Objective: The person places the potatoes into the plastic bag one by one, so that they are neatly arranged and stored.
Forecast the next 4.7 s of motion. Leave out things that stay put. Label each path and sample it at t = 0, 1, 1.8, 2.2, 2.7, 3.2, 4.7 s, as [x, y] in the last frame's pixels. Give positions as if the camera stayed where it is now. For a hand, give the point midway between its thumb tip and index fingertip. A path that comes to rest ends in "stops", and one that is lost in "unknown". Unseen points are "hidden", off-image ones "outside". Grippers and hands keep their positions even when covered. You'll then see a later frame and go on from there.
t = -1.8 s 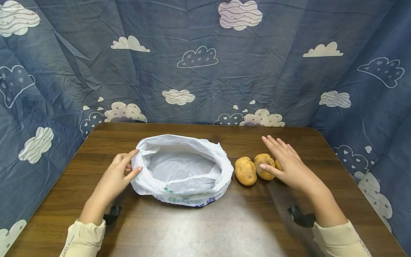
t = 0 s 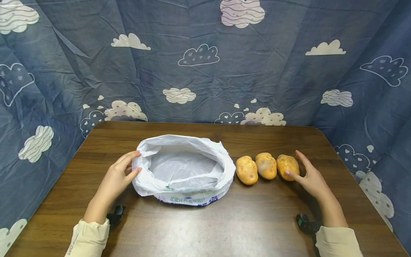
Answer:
yellow potato: [288, 167] [291, 155] [263, 142] [241, 142] [211, 145] [182, 154] [164, 168]
right hand: [296, 160] [297, 155] [271, 143] [247, 143] [216, 146] [187, 155] [171, 163]

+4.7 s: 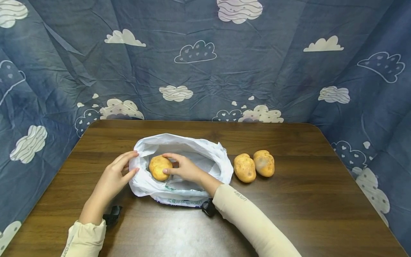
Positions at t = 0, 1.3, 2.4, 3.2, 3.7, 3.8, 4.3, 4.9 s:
yellow potato with a gray patch: [264, 163] [264, 163] [264, 163] [264, 163] [264, 164] [264, 164] [269, 158] [268, 152]
right hand: [169, 162] [189, 152] [263, 146] [273, 154] [270, 157] [271, 157] [276, 153] [276, 148]

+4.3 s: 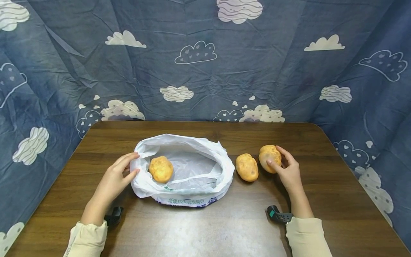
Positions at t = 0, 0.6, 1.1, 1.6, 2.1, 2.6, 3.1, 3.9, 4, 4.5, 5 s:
yellow potato with a gray patch: [270, 158] [269, 152] [259, 147] [234, 146] [198, 155] [183, 160] [181, 164] [181, 167] stops
right hand: [277, 153] [277, 148] [268, 143] [242, 144] [204, 151] [188, 157] [186, 159] [185, 162] [186, 162] [186, 162] [189, 160]

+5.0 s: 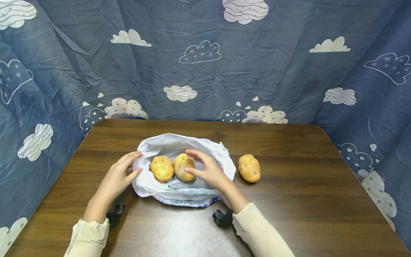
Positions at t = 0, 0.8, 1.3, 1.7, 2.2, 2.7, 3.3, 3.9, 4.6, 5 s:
oblong yellow potato: [249, 168] [249, 168] [249, 168] [249, 168] [249, 168] [249, 169] [254, 162] [253, 157] [231, 157] [213, 159]
right hand: [192, 160] [229, 150] [247, 151] [255, 153] [255, 159] [256, 160] [262, 154] [262, 150] [240, 150] [221, 153]

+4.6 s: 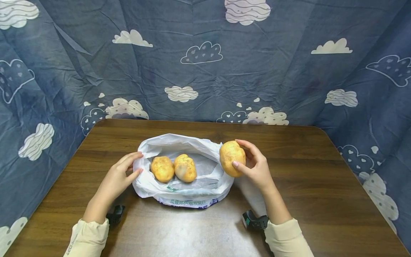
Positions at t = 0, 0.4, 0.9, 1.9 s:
oblong yellow potato: [232, 158] [214, 161] [200, 166] [204, 169]
right hand: [241, 151] [222, 154] [208, 158] [210, 161]

